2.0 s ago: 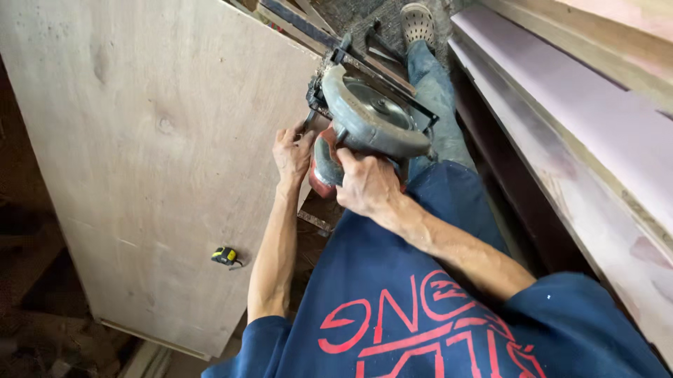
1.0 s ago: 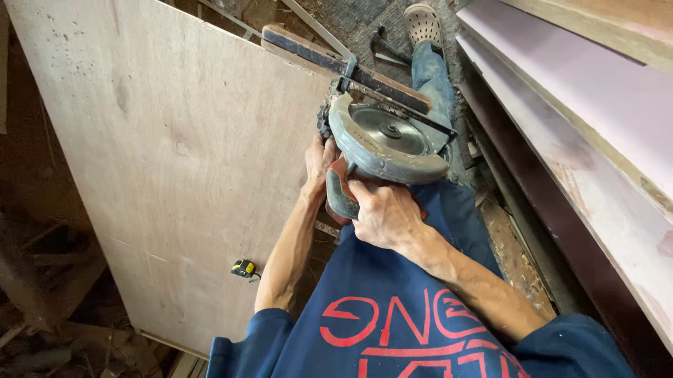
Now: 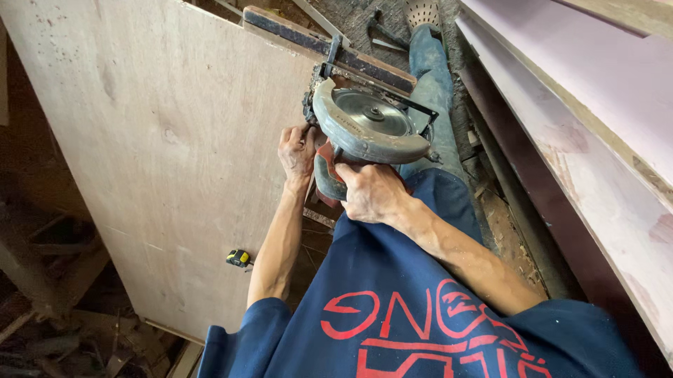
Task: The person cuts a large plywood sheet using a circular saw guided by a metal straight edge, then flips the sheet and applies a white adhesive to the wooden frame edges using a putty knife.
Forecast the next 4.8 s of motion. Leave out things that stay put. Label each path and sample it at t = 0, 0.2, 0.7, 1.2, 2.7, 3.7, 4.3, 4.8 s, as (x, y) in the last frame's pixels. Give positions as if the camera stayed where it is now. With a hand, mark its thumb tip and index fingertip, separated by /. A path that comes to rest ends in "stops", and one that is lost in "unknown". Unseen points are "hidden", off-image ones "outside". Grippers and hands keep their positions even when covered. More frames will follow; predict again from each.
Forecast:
left hand: (312, 130)/(308, 126) (312, 129)/(307, 125) (315, 125)/(301, 121) (314, 128)/(309, 113) (314, 126)/(308, 124) (314, 117)/(317, 130) (313, 114)/(316, 124) (321, 112)/(278, 103)

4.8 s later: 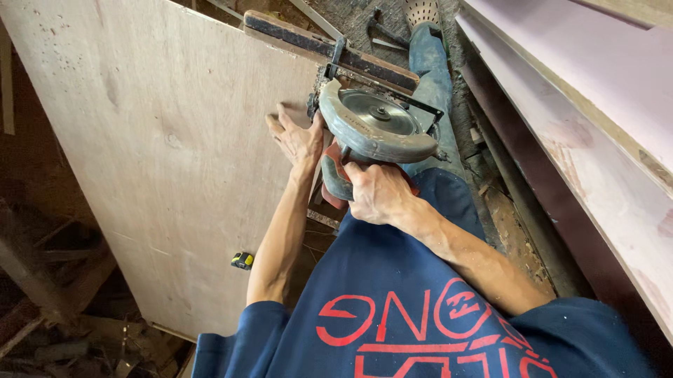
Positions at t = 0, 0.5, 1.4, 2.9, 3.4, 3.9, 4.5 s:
red and grey circular saw: (368, 129) (366, 129) (342, 118) (227, 100) (178, 74) (142, 58) (55, 32)
saw edge guide with metal rod: (335, 51) (332, 50) (305, 44) (178, 28) (135, 3) outside outside
left hand: (321, 113)/(277, 106) (316, 114)/(278, 104) (295, 104)/(280, 107) (314, 157)/(275, 139) (312, 159)/(269, 140) (277, 125)/(227, 117) (269, 119)/(223, 104)
right hand: (354, 195)/(351, 174) (354, 193)/(348, 173) (325, 183)/(321, 163) (232, 142)/(232, 123) (183, 111)/(183, 95) (144, 100)/(146, 81) (65, 72)/(71, 58)

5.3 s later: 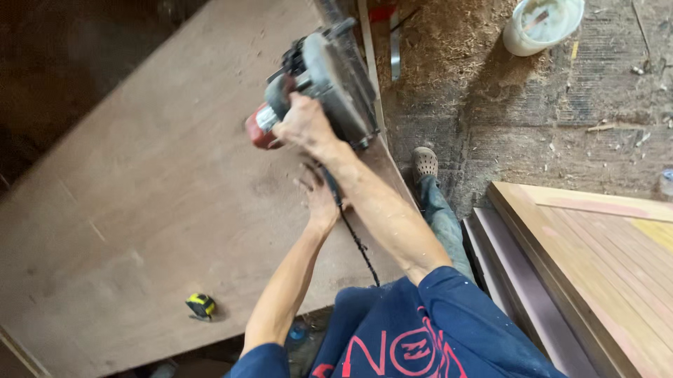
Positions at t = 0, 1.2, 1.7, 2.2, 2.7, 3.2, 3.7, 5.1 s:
red and grey circular saw: (313, 94) (275, 18) outside outside (339, 64) (463, 260) (430, 304) (416, 317)
saw edge guide with metal rod: (342, 34) outside outside outside outside (418, 205) (375, 281) (352, 305)
left hand: (357, 199)/(318, 164) (359, 197)/(334, 147) (358, 197)/(334, 154) (358, 198)/(333, 152) (352, 196)/(330, 148) (409, 221)/(401, 217) (381, 263)/(373, 266) (368, 284)/(375, 292)
right hand: (281, 121)/(285, 106) (239, 38)/(241, 32) outside outside (346, 115)/(341, 79) (461, 310)/(454, 275) (435, 377)/(417, 350) outside

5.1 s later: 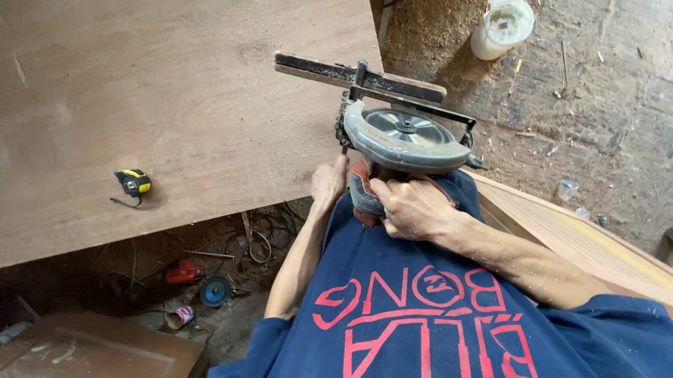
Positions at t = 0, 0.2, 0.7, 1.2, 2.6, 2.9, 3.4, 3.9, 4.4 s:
red and grey circular saw: (397, 147) (399, 148) (391, 154) (417, 145) (441, 31) (440, 40) stops
saw edge guide with metal rod: (360, 78) (353, 80) (355, 57) outside (400, 1) outside hidden hidden hidden
large plywood sheet: (158, 110) (158, 110) (158, 110) (158, 110) (158, 110) (158, 110) (158, 110) (200, 69) (184, 83)
left hand: (342, 154)/(343, 173) (346, 149)/(357, 175) (327, 138)/(327, 136) outside (387, 34)/(386, 39) (414, 46)/(408, 50) (395, 77)/(392, 75) (281, 168)/(273, 169) (281, 172)/(279, 170)
right hand: (388, 211)/(380, 190) (385, 212)/(376, 186) (384, 221)/(375, 201) (418, 211)/(405, 183) (435, 46)/(438, 37) (446, 56)/(441, 52) (394, 64)/(385, 75) (358, 90)/(375, 69) (324, 162)/(326, 128)

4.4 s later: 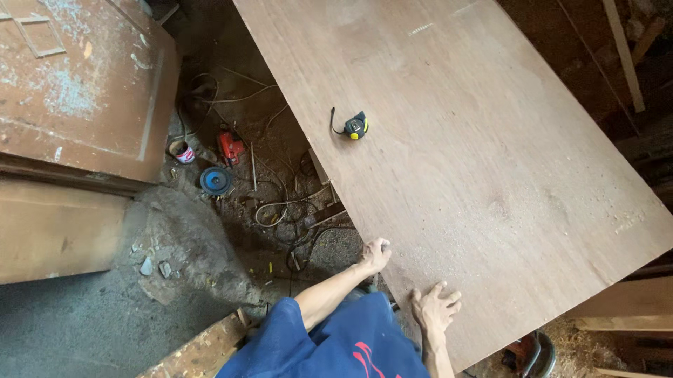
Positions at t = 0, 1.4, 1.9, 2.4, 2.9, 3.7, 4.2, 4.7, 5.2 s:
large plywood sheet: (442, 147) (392, 84) (398, 74) (392, 74) (379, 83) (431, 117) stops
yellow and black tape measure: (355, 126) (355, 126) (355, 126) (355, 126) (355, 126) (355, 126) (355, 126) (320, 78) (309, 151)
left hand: (390, 247)/(388, 243) (316, 119)/(307, 125) (312, 96)/(311, 100) (312, 121)/(309, 127) (322, 152)/(316, 152) (301, 190)/(299, 188) (298, 147)/(298, 145) (279, 93)/(279, 101) (285, 75)/(282, 85)
right hand: (416, 290)/(446, 283) (421, 264)/(427, 274) (406, 233)/(417, 250) (407, 262)/(421, 278) (407, 260)/(424, 275) (336, 260)/(335, 260) (329, 115)/(345, 113) (302, 76)/(312, 74) (280, 157)/(292, 172)

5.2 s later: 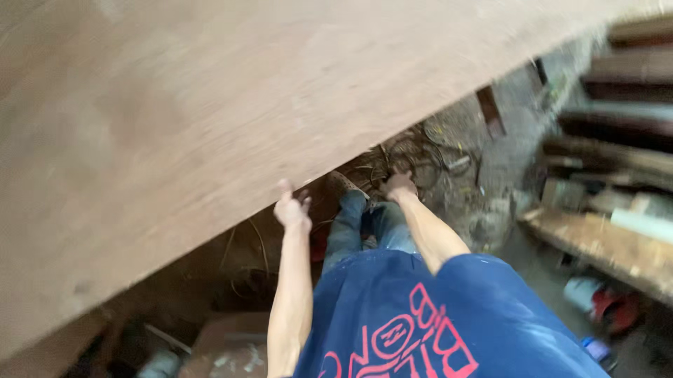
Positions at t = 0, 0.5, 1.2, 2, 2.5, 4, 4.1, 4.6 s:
large plywood sheet: (200, 105) (200, 105) (227, 82) (118, 83) outside outside outside outside
yellow and black tape measure: (380, 142) (419, 156) (403, 151) stops
left hand: (282, 179)/(292, 184) (274, 181)/(280, 186) (285, 168)/(295, 175) (238, 200)/(256, 203) (10, 89)/(29, 96) (306, 55)/outside (297, 42)/outside (267, 71)/(242, 52)
right hand: (377, 184)/(392, 169) (416, 166)/(422, 152) (378, 162)/(375, 160) (363, 132)/(362, 128) outside outside outside (356, 116)/(347, 120)

